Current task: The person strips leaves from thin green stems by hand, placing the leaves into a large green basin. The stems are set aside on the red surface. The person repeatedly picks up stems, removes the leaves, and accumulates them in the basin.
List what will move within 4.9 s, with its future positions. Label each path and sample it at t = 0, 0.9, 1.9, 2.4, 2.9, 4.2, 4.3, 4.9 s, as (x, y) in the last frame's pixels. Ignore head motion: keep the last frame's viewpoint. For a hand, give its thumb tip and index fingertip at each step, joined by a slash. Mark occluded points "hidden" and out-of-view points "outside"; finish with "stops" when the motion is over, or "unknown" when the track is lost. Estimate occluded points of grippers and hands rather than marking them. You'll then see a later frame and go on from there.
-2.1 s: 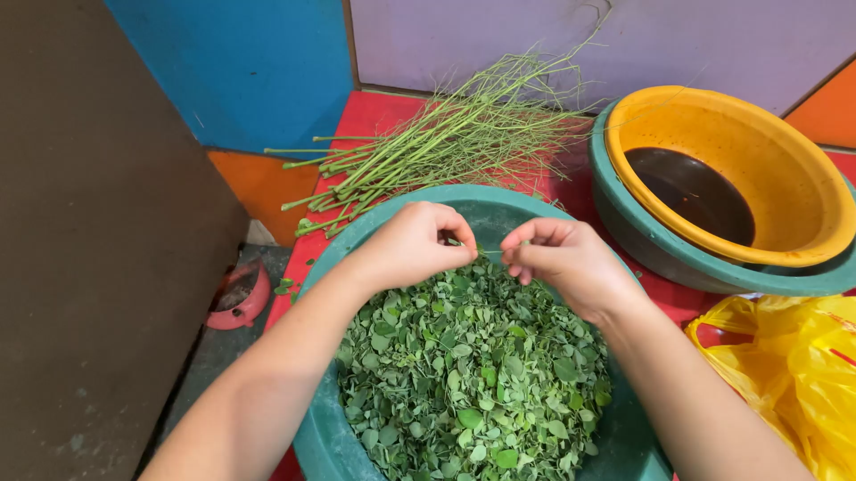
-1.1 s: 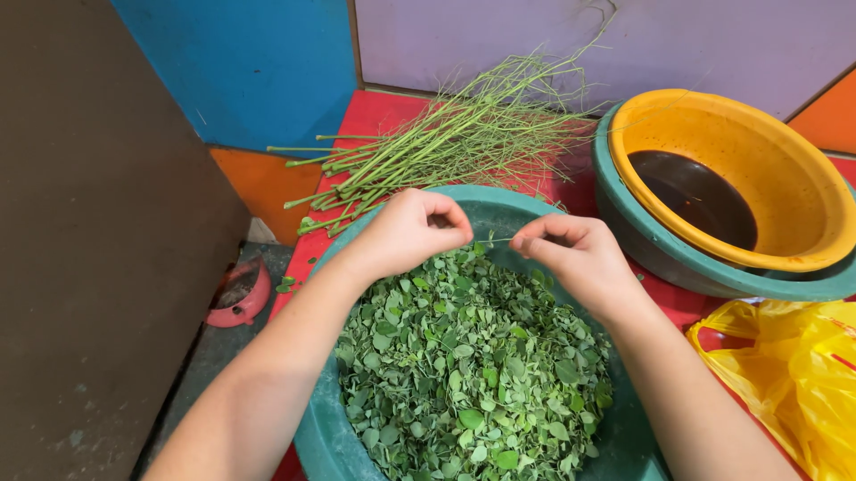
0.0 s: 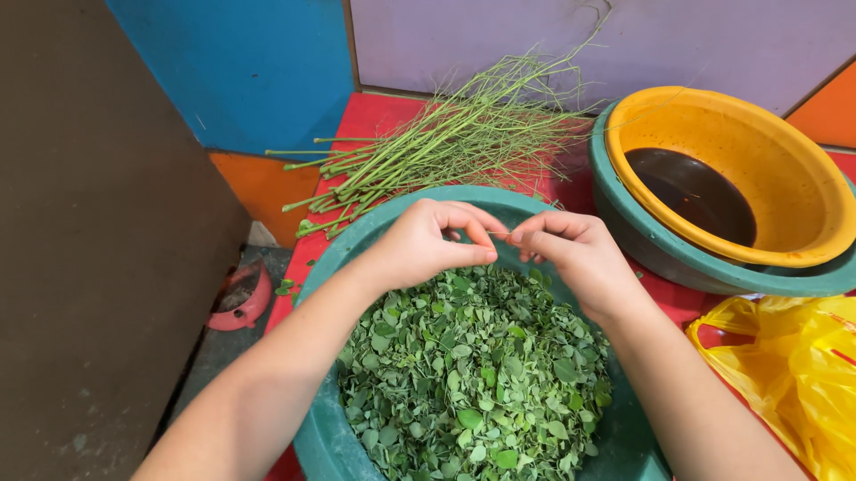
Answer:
left hand: (486, 258)/(485, 259) (476, 229)/(484, 232) (445, 254)/(455, 248) (459, 236)/(460, 233) (476, 258)/(491, 250) (470, 250)/(467, 255) (467, 248)/(465, 252) (471, 254)/(468, 257)
right hand: (526, 243)/(516, 242) (515, 160)/(534, 134) (477, 315)/(473, 290) (466, 321)/(464, 318) (504, 234)/(497, 237) (515, 244)/(507, 239) (525, 232)/(520, 226) (496, 256)/(490, 257)

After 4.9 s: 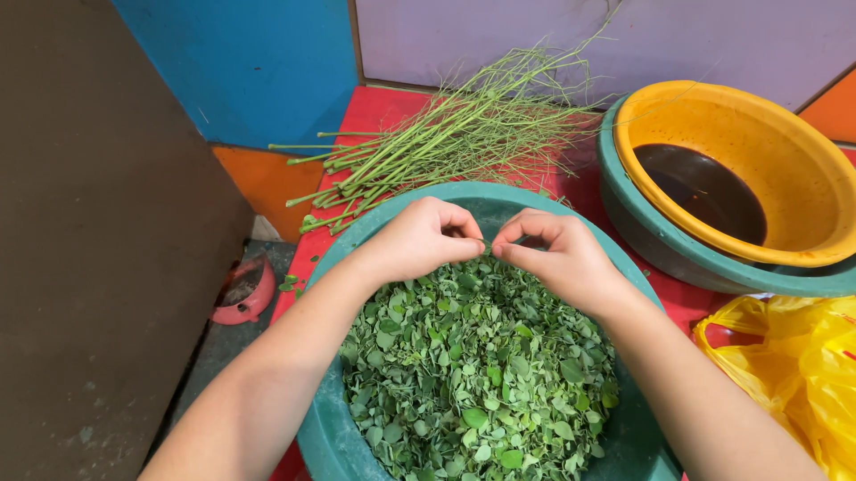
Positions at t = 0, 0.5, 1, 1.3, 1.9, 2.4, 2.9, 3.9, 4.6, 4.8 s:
small leafy sprig: hidden hidden hidden hidden (481, 230) (474, 224) (479, 219) (483, 228) (476, 206) (481, 204)
left hand: (477, 250)/(474, 253) (460, 285)/(458, 273) (451, 237)/(452, 238) (451, 236)/(452, 237) (474, 236)/(471, 232) (460, 215)/(461, 218) (461, 216)/(465, 220) (481, 243)/(476, 234) (480, 233)/(472, 233) (474, 206)/(476, 203)
right hand: (503, 252)/(497, 253) (535, 250)/(519, 250) (495, 239)/(486, 232) (456, 264)/(465, 255) (489, 235)/(481, 239) (495, 242)/(482, 219) (498, 227)/(491, 229) (498, 232)/(496, 223) (483, 215)/(475, 209) (488, 218)/(481, 218)

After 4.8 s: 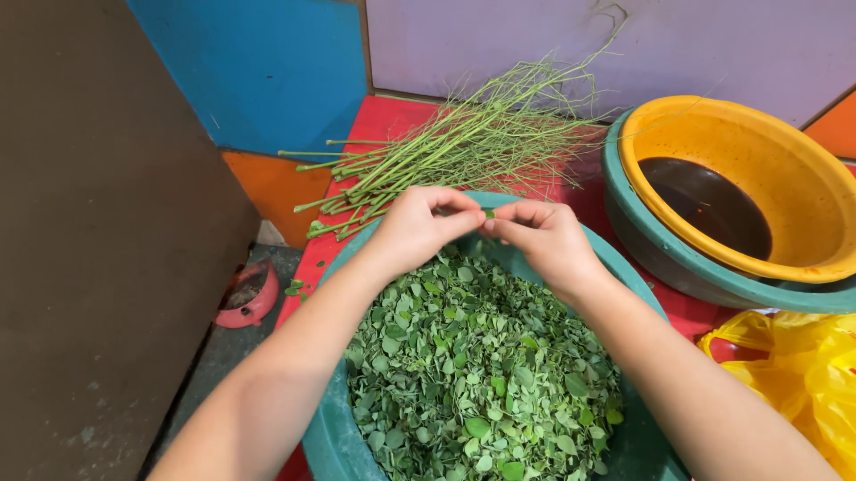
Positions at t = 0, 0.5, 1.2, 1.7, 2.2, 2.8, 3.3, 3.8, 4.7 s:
left hand: (480, 216)/(481, 213) (480, 217)/(478, 221) (457, 187)/(455, 189) (485, 232)/(485, 222) (464, 202)/(463, 205) (446, 186)/(448, 171) (422, 172)/(426, 162) (438, 185)/(437, 179) (446, 195)/(441, 189)
right hand: (493, 228)/(486, 227) (490, 225)/(480, 222) (507, 218)/(503, 216) (514, 219)/(509, 218) (506, 228)/(499, 228) (513, 261)/(505, 263) (445, 260)/(445, 242) (423, 427)/(372, 358) (567, 394)/(538, 353)

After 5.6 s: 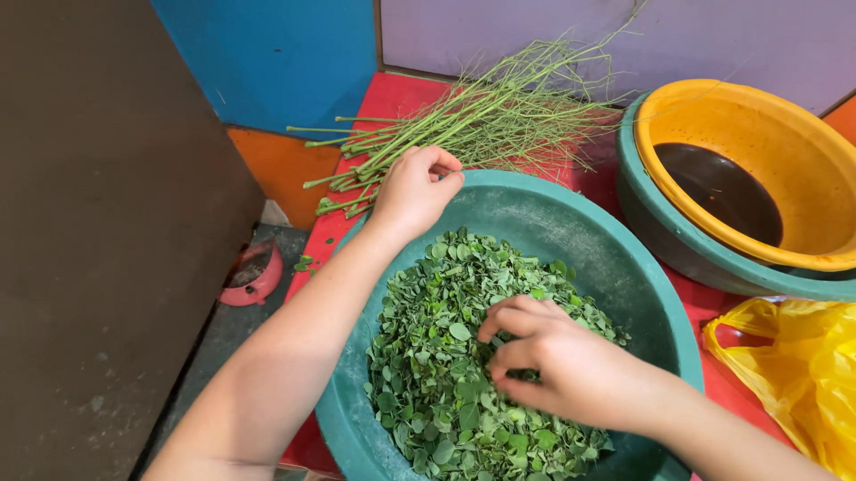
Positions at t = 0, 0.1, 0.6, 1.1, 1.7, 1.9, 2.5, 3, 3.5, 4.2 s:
branched leafy sprig: hidden hidden (520, 260) (516, 251) (512, 260) (512, 260) (518, 257) (525, 249) (532, 248) (533, 232)
left hand: (459, 179)/(453, 171) (465, 174)/(457, 164) (502, 265)/(506, 263) (503, 252)/(509, 257) (495, 253)/(501, 251) (486, 253)/(487, 250) (504, 260)/(503, 257) (504, 256)/(505, 256) (500, 230)/(505, 232) (521, 231)/(519, 233)
right hand: (502, 396)/(504, 386) (510, 371)/(514, 363) (536, 271)/(536, 263) (537, 253)/(524, 239) (535, 264)/(524, 255) (519, 286)/(511, 270) (525, 265)/(519, 266) (544, 248)/(533, 239) (558, 238)/(540, 238) (563, 233)/(556, 221)

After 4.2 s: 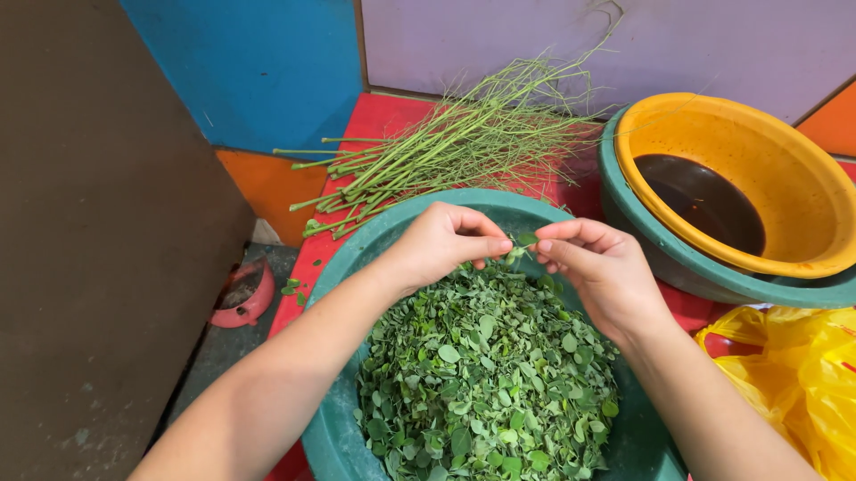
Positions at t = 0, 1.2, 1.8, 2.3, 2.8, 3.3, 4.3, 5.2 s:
branched leafy sprig: (519, 247) (521, 250) (513, 250) (512, 239) (513, 247) (498, 240) (499, 237) (503, 242)
left hand: (507, 246)/(506, 248) (508, 258)/(505, 257) (503, 255)/(500, 257) (498, 244)/(496, 246) (500, 252)/(500, 254) (493, 239)/(489, 242) (495, 247)/(491, 251) (498, 256)/(499, 248)
right hand: (549, 247)/(542, 236) (543, 253)/(533, 239) (539, 258)/(531, 251) (561, 255)/(546, 233) (545, 249)/(541, 245) (563, 253)/(547, 247) (532, 229)/(524, 229) (521, 245)/(514, 247)

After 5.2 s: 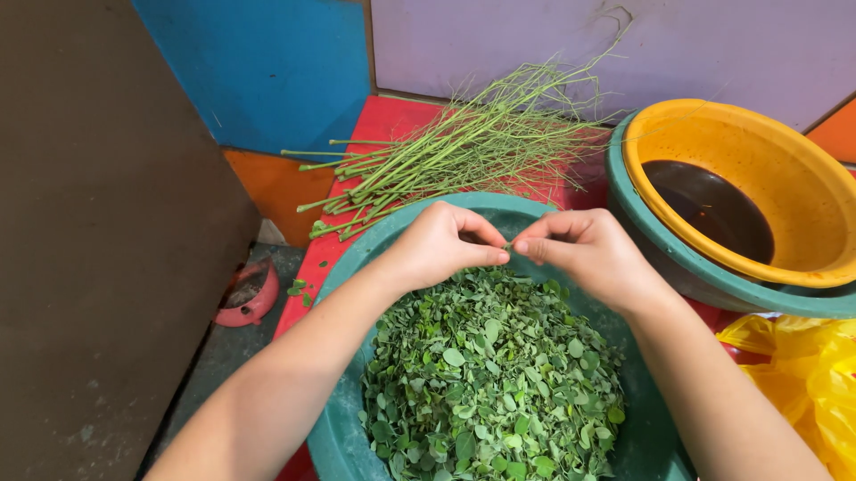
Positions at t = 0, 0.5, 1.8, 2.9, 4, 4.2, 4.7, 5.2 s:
branched leafy sprig: (510, 246) (528, 229) hidden hidden hidden hidden hidden hidden
left hand: (504, 259)/(505, 252) (496, 283)/(492, 273) (454, 234)/(461, 226) (439, 274)/(442, 278) (444, 273)/(446, 276) (461, 263)/(462, 266) (484, 242)/(480, 246) (476, 230)/(472, 234)
right hand: (527, 249)/(520, 251) (546, 228)/(539, 228) (555, 122)/(558, 105) (499, 252)/(495, 243) (508, 240)/(506, 237) (518, 193)/(508, 196) (496, 244)/(483, 234) (518, 239)/(511, 237)

